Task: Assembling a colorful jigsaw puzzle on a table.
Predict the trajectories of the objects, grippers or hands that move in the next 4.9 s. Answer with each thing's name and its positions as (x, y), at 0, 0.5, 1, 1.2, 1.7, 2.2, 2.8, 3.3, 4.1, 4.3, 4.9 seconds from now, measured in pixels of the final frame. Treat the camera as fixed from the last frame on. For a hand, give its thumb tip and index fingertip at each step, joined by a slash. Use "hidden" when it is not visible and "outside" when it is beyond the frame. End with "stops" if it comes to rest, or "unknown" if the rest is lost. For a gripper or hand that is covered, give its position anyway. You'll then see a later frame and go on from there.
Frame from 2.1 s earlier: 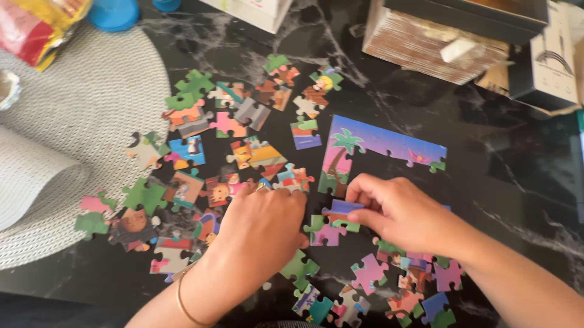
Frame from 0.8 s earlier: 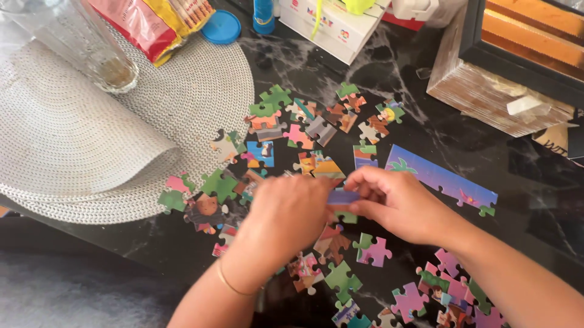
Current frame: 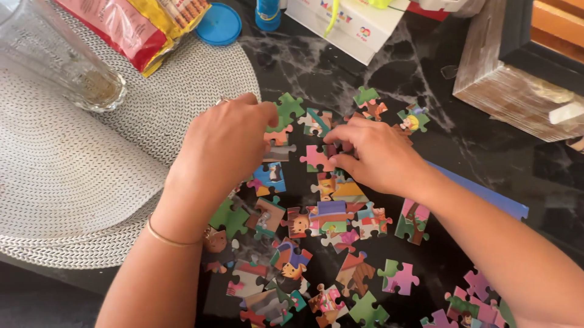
green and orange puzzle piece: (276, 135) (284, 129) (321, 174) (317, 182) (291, 175) stops
gray puzzle piece with brown edge: (278, 152) (278, 152) (278, 152) (278, 152) (277, 139) (444, 249) (428, 274) (430, 273) hidden hidden (437, 286)
gray puzzle piece with tan and red border: (265, 305) (265, 305) (265, 305) (265, 305) (265, 305) hidden hidden hidden (254, 306) (258, 305) (263, 243)
left hand: (260, 139)/(269, 124) (282, 132)/(269, 115) (259, 104)/(261, 101) (268, 131)/(259, 118) (269, 148)/(259, 123) (437, 261)/(441, 233) (400, 326)/(386, 281) (315, 284)/(304, 261) outside/(234, 301) (257, 327)/(233, 302) (257, 208)/(255, 201)
right hand: (332, 162)/(330, 143) (304, 147)/(301, 125) (338, 173)/(347, 175) (333, 184)/(338, 176) (369, 175)/(371, 172) (454, 251)/(451, 234) (444, 280)/(439, 264) (438, 280)/(437, 255) (287, 304)/(255, 283) (291, 308)/(256, 287) (295, 205)/(287, 193)

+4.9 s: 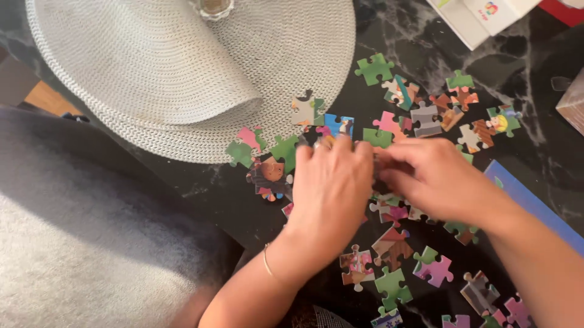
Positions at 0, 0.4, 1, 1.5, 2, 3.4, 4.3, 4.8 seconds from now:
pink and green puzzle piece: (245, 147) (242, 140) (239, 132) (581, 251) (518, 251) (557, 266) (509, 245) (502, 247)
gray puzzle piece with tan and red border: (339, 203) (354, 172) stops
left hand: (358, 166)/(359, 159) (288, 155)/(274, 134) (235, 142)/(216, 135) (575, 257)/outside (510, 217)/(536, 215) (501, 217)/(514, 216) stops
right hand: (386, 178)/(380, 165) (431, 167)/(433, 150) (501, 188)/(500, 174) outside (523, 255)/(517, 241) (564, 264)/(571, 259) (520, 254)/(535, 228) (506, 254)/(535, 241)

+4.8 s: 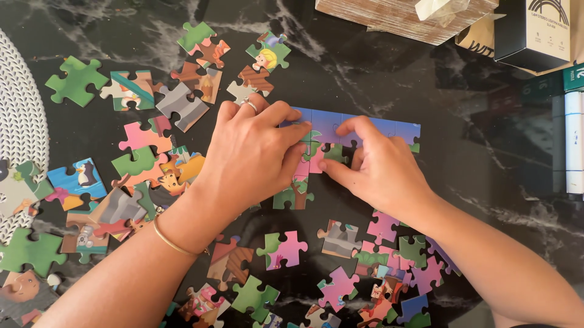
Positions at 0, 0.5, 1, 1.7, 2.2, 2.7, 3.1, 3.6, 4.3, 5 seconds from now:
pink and green puzzle piece: (326, 159) (326, 157) (327, 158) (330, 206) (358, 213) (351, 202) (370, 181) (385, 184) hidden hidden
green and reddish-brown puzzle piece: (203, 44) (203, 44) (203, 44) (203, 44) (203, 44) (203, 44) (197, 20) (276, 57) (320, 176) (316, 171)
left hand: (296, 146)/(303, 130) (298, 149)/(303, 128) (296, 150)/(302, 127) (285, 151)/(299, 126) (276, 138)/(295, 124) (294, 160)/(314, 135) (193, 39)/(169, 21) (262, 66)/(248, 44) (278, 174)/(289, 149) (278, 181)/(284, 164)
right hand: (324, 168)/(343, 136) (332, 179)/(336, 143) (333, 177)/(341, 145) (346, 210)/(351, 179) (356, 222)/(352, 183) (353, 210)/(350, 179) (365, 188)/(363, 167) (376, 196)/(372, 172) (326, 198)/(332, 160) (321, 202)/(319, 159)

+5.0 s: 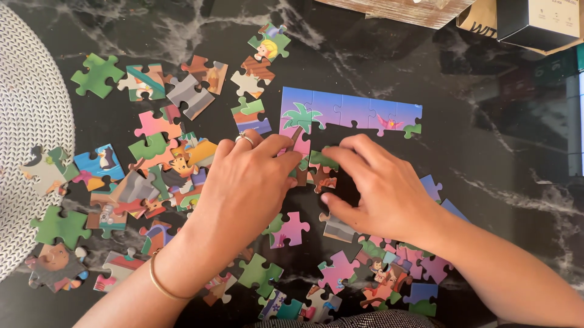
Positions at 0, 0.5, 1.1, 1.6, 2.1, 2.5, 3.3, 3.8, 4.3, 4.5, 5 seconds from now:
green and reddish-brown puzzle piece: (323, 169) (321, 178) (335, 178) (321, 166) (317, 180) (312, 179) (205, 193) hidden hidden hidden hidden
blue, orange and green edge puzzle piece with white text: (251, 118) (251, 118) (251, 118) (251, 118) (251, 118) (251, 118) (251, 118) (251, 118) (242, 120) (242, 129) (257, 129)
left hand: (286, 179)/(292, 162) (286, 179)/(293, 164) (269, 176)/(291, 160) (304, 187)/(308, 159) (298, 189)/(311, 153) (290, 191)/(301, 160) (207, 222)/(184, 207) (207, 189)/(209, 186) (226, 191)/(222, 163) (214, 179)/(212, 167) (229, 181)/(217, 168)
right hand: (328, 199)/(325, 157) (323, 205)/(333, 152) (342, 202)/(337, 156) (337, 183)/(340, 141) (330, 195)/(329, 156) (332, 194)/(320, 172) (217, 229)/(219, 203) (261, 196)/(258, 174) (246, 148)/(245, 104) (252, 153)/(251, 115) (263, 151)/(277, 116)

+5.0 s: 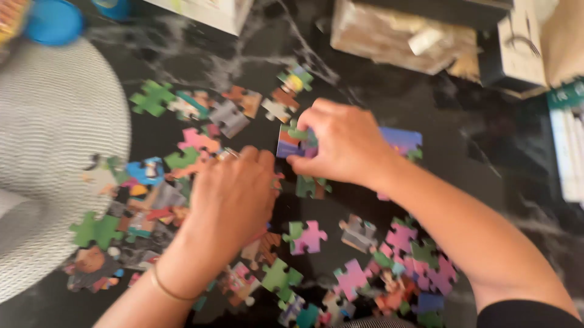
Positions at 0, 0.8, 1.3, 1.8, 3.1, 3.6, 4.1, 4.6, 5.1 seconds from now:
pink and green puzzle piece: (390, 178) (390, 178) (390, 178) (409, 160) (422, 161) stops
blue, orange and green edge puzzle piece with white text: (294, 141) (343, 173) stops
left hand: (266, 185)/(258, 173) (309, 188)/(305, 163) (339, 213)/(343, 185) (343, 222)/(350, 178) (371, 218)/(379, 183) (354, 217)/(362, 181) (352, 218)/(355, 178) (359, 255)/(369, 229) (365, 267)/(374, 241)
right hand: (296, 161)/(308, 133) (457, 177)/(461, 157) (418, 201)/(412, 182) (414, 191)/(402, 171) (395, 252)/(386, 199) (441, 204)/(419, 175) (408, 234)/(409, 196) (453, 221)/(446, 190) (443, 237)/(441, 222)

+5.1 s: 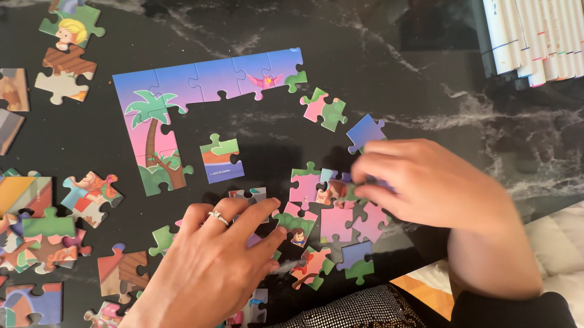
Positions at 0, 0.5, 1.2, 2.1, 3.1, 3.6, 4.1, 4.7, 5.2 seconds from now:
blue, brown and green edge puzzle piece: hidden hidden hidden outside (151, 214) (243, 169) (234, 166) hidden hidden
green and reddish-brown puzzle piece: (49, 237) (49, 237) (49, 237) (36, 145) (24, 136) stops
blue, orange and green edge puzzle piece with white text: (222, 159) (222, 159) (222, 159) (222, 159) (222, 159) (217, 174) (218, 170) (188, 167) hidden
left hand: (273, 267)/(279, 233) (251, 262)/(263, 234) outside outside outside (223, 253)/(211, 195) (242, 242)/(213, 171) (224, 276)/(169, 221) outside
right hand: (365, 196)/(361, 177) (341, 220)/(340, 212) (82, 316)/(35, 291) (26, 187)/(1, 134) (188, 203)/(181, 185) (251, 168)/(257, 144) (249, 173)/(255, 160) (227, 198)/(199, 176) (43, 216)/outside

